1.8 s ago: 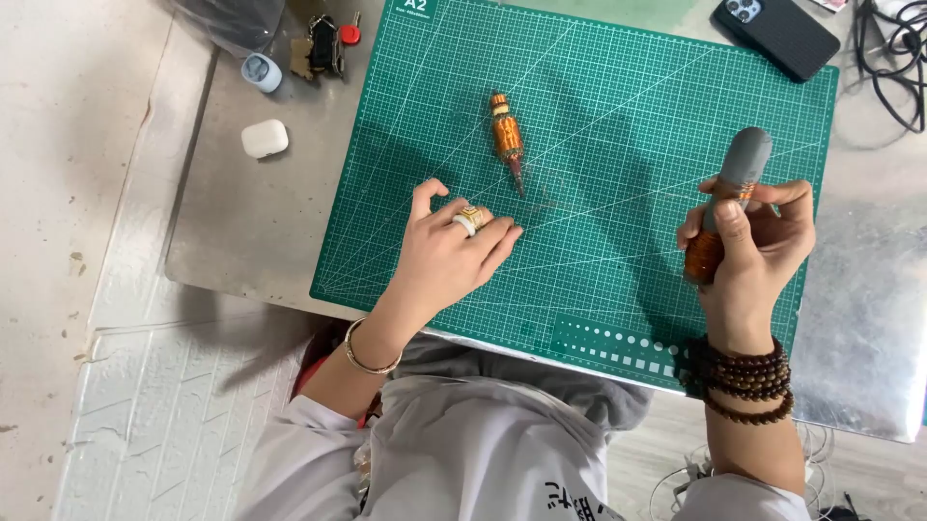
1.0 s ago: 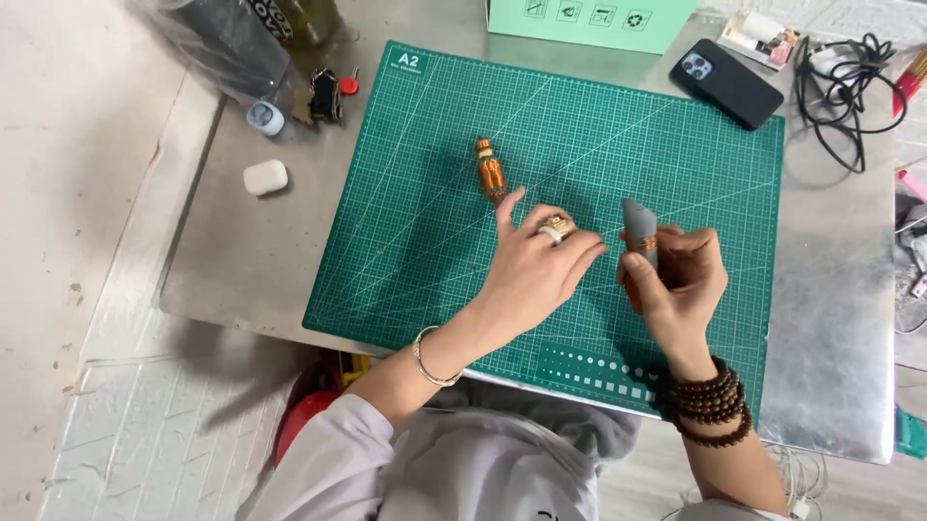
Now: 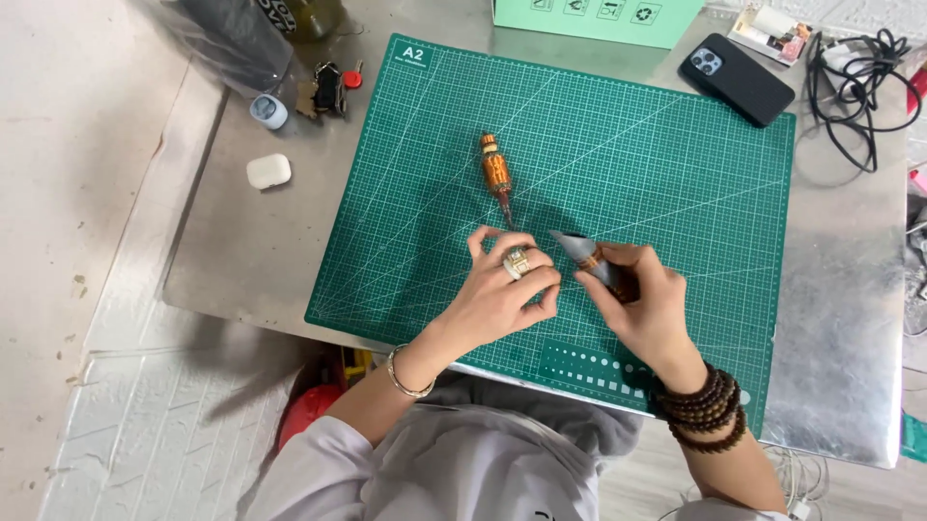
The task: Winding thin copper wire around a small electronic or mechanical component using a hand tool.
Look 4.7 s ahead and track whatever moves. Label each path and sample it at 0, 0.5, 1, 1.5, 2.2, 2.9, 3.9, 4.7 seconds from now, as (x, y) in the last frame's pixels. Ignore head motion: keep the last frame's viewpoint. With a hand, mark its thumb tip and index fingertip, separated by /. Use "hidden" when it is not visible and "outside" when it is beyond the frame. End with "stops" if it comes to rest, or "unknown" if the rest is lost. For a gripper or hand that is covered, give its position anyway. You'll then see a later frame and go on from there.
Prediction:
grey tube wound with copper wire: (598, 265) (583, 322) (573, 354) (563, 376) (590, 288) (594, 285) (609, 273) (612, 272)
left hand: (558, 283)/(557, 283) (544, 307)/(549, 302) (545, 332)/(535, 337) (547, 323)/(532, 333) (557, 283)/(558, 287) (562, 271)/(562, 274) (550, 246)/(555, 235) (577, 260)/(585, 249)
right hand: (578, 277)/(607, 257) (571, 339)/(580, 328) (566, 374)/(570, 361) (571, 388)/(559, 376) (577, 289)/(573, 266) (589, 274)/(574, 277) (598, 265)/(589, 258) (613, 269)/(592, 257)

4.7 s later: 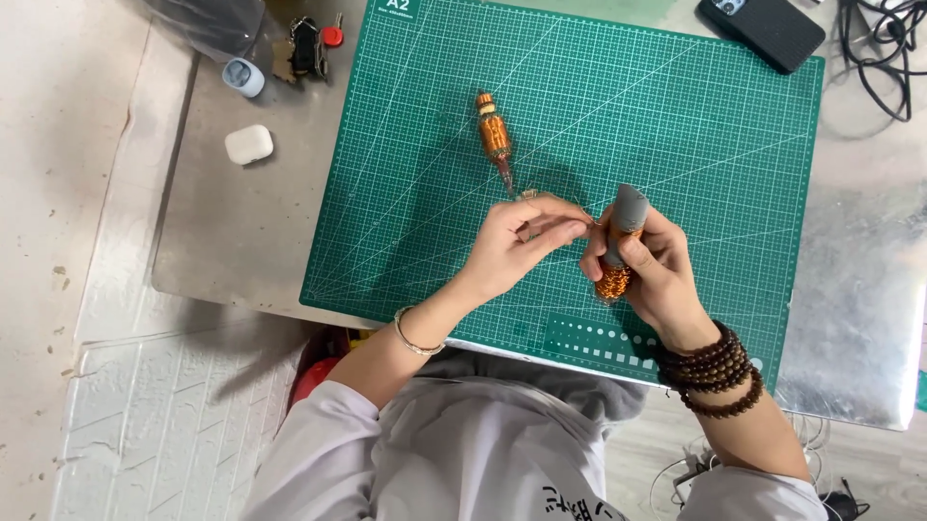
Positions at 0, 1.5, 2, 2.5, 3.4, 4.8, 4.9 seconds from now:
grey tube wound with copper wire: (620, 243) (605, 253) (603, 252) (606, 252) (600, 256) stops
left hand: (582, 231)/(591, 218) (582, 238)/(583, 228) (577, 229)/(582, 216) (540, 207)/(560, 209) (526, 204)/(543, 159) (538, 194)/(549, 193) (544, 203)/(553, 198)
right hand: (622, 239)/(598, 227) (596, 250)/(581, 242) (599, 243)/(580, 237) (603, 247)/(583, 237) (594, 252)/(575, 243) (592, 255)/(573, 250) (590, 258)/(572, 262)

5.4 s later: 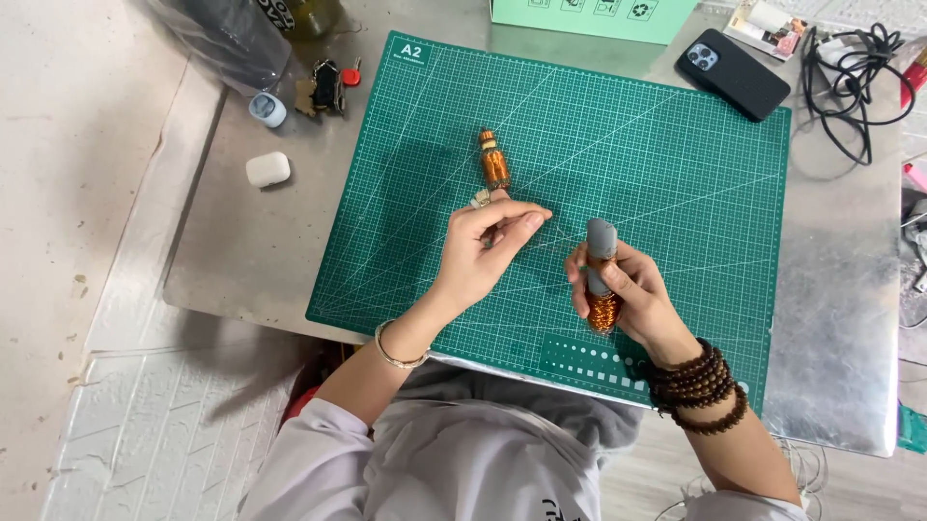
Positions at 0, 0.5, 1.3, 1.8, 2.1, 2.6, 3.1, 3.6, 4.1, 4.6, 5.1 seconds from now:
grey tube wound with copper wire: (601, 275) (615, 259) (612, 259) (612, 260) (611, 260) (606, 263) (610, 259) (605, 260) stops
left hand: (540, 217)/(548, 213) (542, 222)/(552, 216) (570, 234)/(586, 226) (561, 230)/(576, 225) (560, 235)/(572, 230) (539, 224)/(543, 226) (542, 236)/(558, 217) (536, 219)/(529, 215) (534, 208)/(524, 211) (536, 224)/(572, 243) (570, 278)/(562, 242)
right hand: (604, 264)/(578, 263) (620, 247)/(593, 251) (624, 246)/(591, 250) (624, 248)/(592, 250) (620, 247)/(591, 247) (612, 252)/(584, 252) (618, 248)/(589, 249) (612, 248)/(584, 248) (603, 247)/(580, 248) (596, 245)/(576, 249) (593, 248)/(576, 244)

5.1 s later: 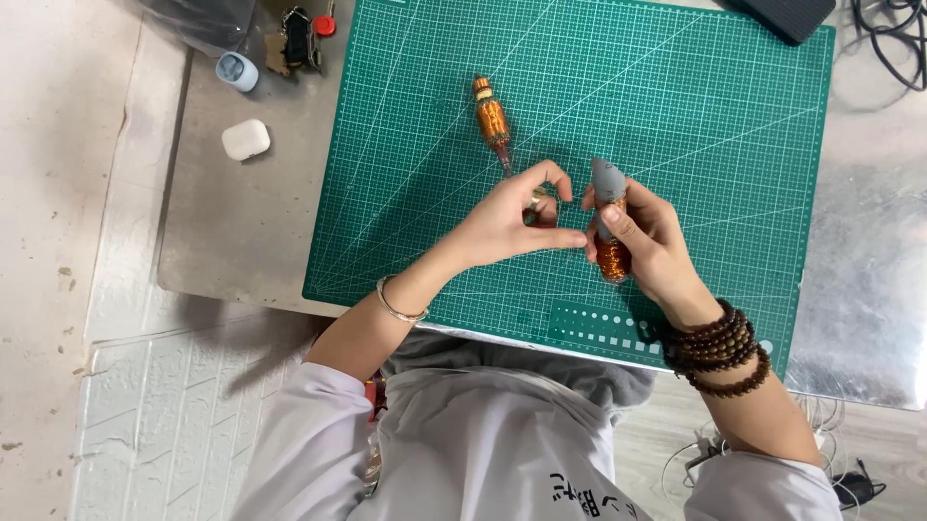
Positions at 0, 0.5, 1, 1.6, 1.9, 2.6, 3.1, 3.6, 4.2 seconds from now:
grey tube wound with copper wire: (611, 221) (630, 234) (636, 226) (644, 213) (637, 214) (626, 211) stops
left hand: (580, 243)/(570, 203) (561, 192)/(569, 201) (543, 171)/(553, 171) (560, 185)/(563, 179) (569, 200)/(586, 169) (563, 192)/(576, 178) (559, 192)/(569, 178) (554, 186)/(564, 180) (537, 188)/(560, 214)
right hand: (606, 208)/(586, 204) (627, 230)/(606, 224) (632, 221)/(612, 218) (642, 203)/(616, 197) (638, 206)/(608, 201) (622, 195)/(598, 192) stops

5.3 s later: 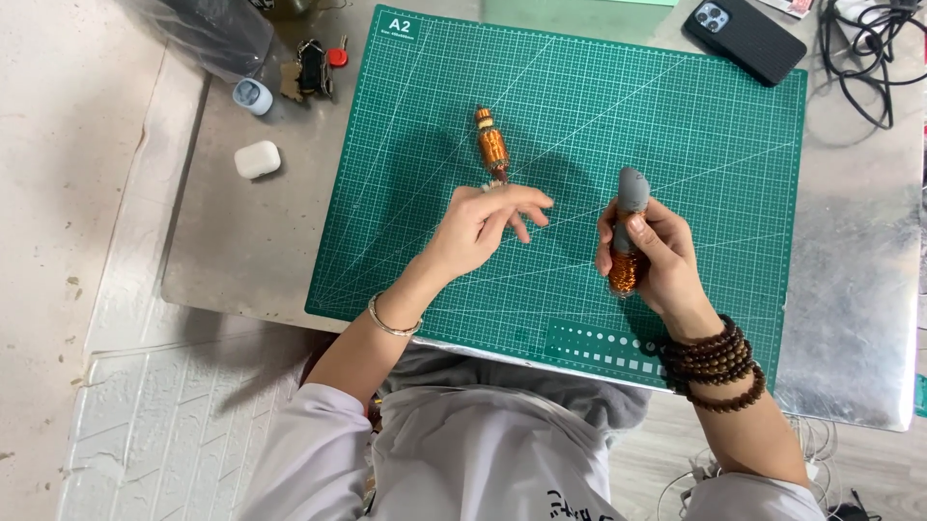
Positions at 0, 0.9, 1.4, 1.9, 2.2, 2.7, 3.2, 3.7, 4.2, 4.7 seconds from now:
grey tube wound with copper wire: (627, 232) (627, 231) (635, 219) (605, 227) (587, 255) (573, 300) (557, 294) (589, 274) (616, 226) (595, 241)
left hand: (514, 199)/(548, 205) (525, 194)/(547, 191) (533, 215)/(551, 219) (546, 238)/(565, 240) (563, 204)/(594, 183) (602, 218)/(638, 215) (581, 206)/(610, 194) (560, 224)/(567, 224) (565, 231)/(578, 220) (566, 254)/(580, 251)
right hand: (629, 216)/(604, 218) (626, 214)/(602, 217) (626, 202)/(616, 210) (594, 235)/(608, 224) (580, 265)/(581, 264) (561, 316)/(579, 324) (543, 311)/(545, 305) (583, 291)/(583, 244) (606, 230)/(615, 206) (591, 243)/(590, 233)

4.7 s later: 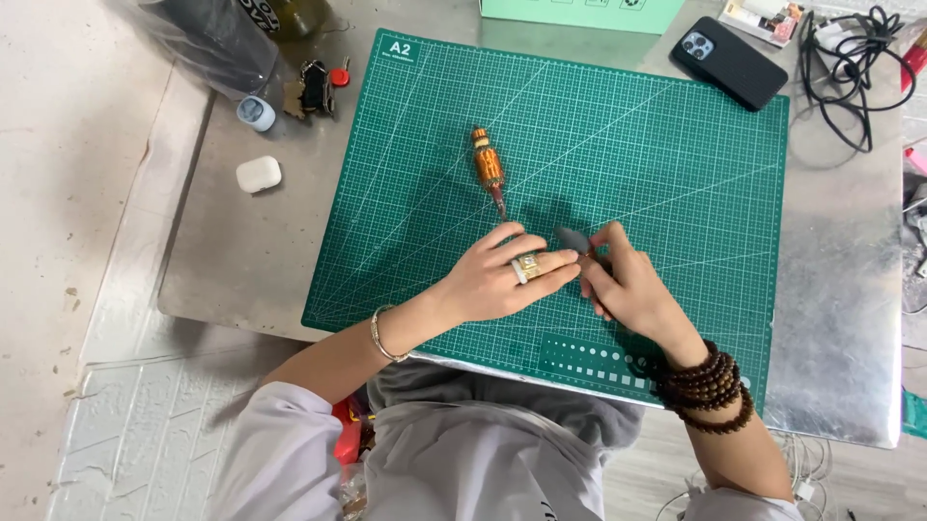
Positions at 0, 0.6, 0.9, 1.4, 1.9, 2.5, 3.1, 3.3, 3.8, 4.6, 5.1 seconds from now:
grey tube wound with copper wire: (588, 258) (655, 239) (625, 247) (632, 249) (629, 245) (616, 243) (618, 243) (610, 244) (599, 241) (569, 292) (595, 276)
left hand: (559, 270)/(573, 267) (548, 284)/(579, 278) (554, 259)/(580, 231) (548, 247)/(558, 213) (542, 230)/(553, 216) (540, 235)/(557, 220) (537, 212)/(545, 206) (548, 222)/(543, 220) (564, 237)/(564, 240) (552, 272)/(556, 275) (558, 238)/(568, 230)
right hand: (584, 259)/(583, 250) (664, 221)/(671, 210) (623, 232)/(628, 218) (625, 238)/(643, 222) (623, 234)/(637, 216) (609, 238)/(624, 220) (613, 232)/(625, 214) (604, 233)/(616, 217) (593, 239)/(608, 223) (563, 314)/(561, 275) (594, 263)/(600, 246)

